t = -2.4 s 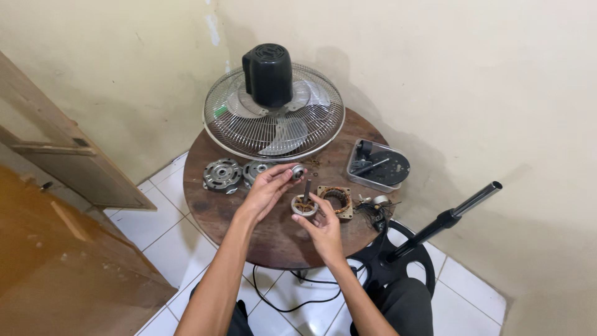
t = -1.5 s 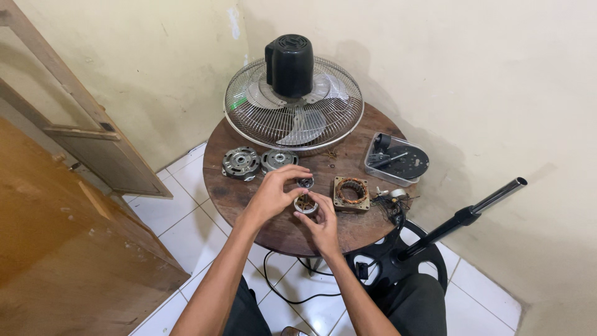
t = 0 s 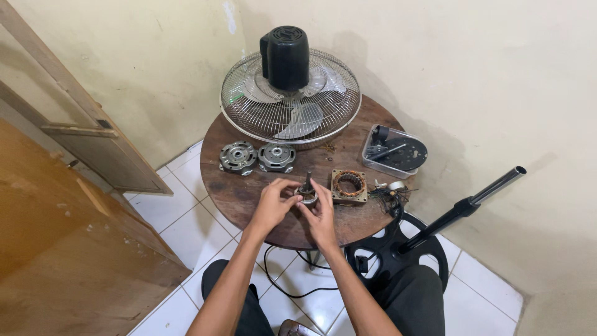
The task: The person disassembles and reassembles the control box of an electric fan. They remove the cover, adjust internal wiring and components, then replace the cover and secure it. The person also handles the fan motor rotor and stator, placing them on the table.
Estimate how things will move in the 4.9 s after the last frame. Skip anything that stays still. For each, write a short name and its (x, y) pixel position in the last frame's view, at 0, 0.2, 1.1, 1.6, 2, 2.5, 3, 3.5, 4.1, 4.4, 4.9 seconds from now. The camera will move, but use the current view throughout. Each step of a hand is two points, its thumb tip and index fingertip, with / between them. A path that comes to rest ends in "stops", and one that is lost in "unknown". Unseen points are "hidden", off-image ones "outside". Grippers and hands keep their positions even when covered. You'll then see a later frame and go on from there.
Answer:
small black spacer ring: hidden (277, 218) (277, 218) (272, 205) (307, 183) (313, 194) (312, 193) (310, 197) (315, 198) (312, 197) (317, 197)
left hand: (302, 197)/(301, 183) (277, 192)/(278, 177) (268, 176)/(274, 174) (283, 204)/(281, 194) (302, 177)/(304, 171) (308, 183)/(306, 176) (306, 181)/(305, 166) (307, 184)/(304, 174) (313, 185)/(307, 178) (311, 192)/(301, 180) (307, 198)/(303, 182)

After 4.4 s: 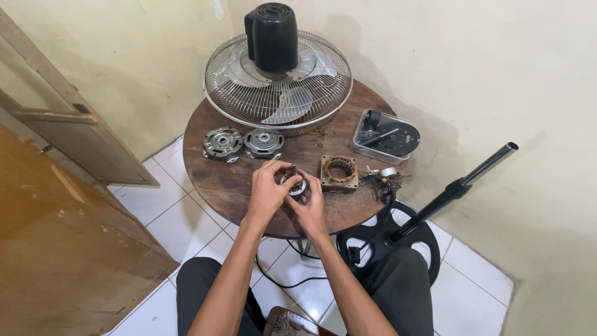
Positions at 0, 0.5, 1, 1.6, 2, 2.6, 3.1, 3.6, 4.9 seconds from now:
metal motor rotor with shaft: (296, 185) (294, 187) (295, 185) (354, 151) (355, 149) (349, 158) (355, 156) (352, 156) (299, 170)
small silver bearing: hidden hidden (295, 181) (358, 144) (362, 141) hidden hidden hidden hidden
thin brown washers: (318, 133) (318, 133) (318, 133) hidden hidden hidden hidden hidden (278, 166)
left hand: (299, 179)/(290, 166) (296, 184)/(292, 168) (293, 159)/(299, 153) (322, 146)/(328, 129) (312, 152)/(314, 143) (311, 152)/(315, 144) (312, 152)/(315, 148) (306, 160)/(310, 146) (269, 168)/(273, 160)
right hand: (284, 197)/(298, 171) (283, 199)/(296, 170) (285, 198)/(302, 167) (347, 159)/(361, 141) (367, 149)/(363, 138) (368, 149)/(348, 150) (374, 148)/(356, 145) (369, 148)/(350, 147) (317, 160)/(295, 163)

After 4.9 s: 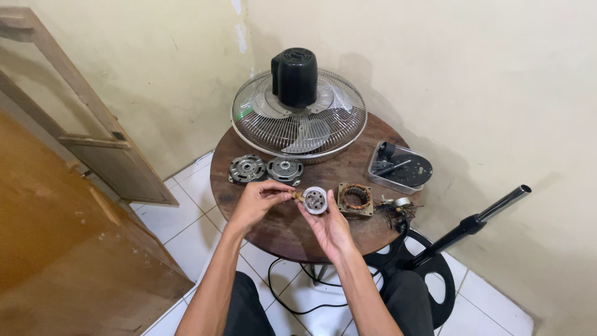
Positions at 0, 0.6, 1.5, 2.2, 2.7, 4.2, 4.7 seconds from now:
thin brown washers: (298, 196) (311, 199) (315, 202) (313, 199) (315, 198) hidden hidden
left hand: (288, 197)/(292, 189) (303, 197)/(306, 191) (310, 195)/(311, 195) (309, 192)/(309, 191) (316, 190)/(315, 183) (318, 190)/(316, 185) (324, 190)/(318, 186)
right hand: (333, 191)/(312, 192) (334, 199)/(314, 199) (330, 198)/(313, 200) (320, 202)/(312, 203) (323, 200)/(313, 201) (321, 200)/(313, 199) (326, 197)/(313, 203)

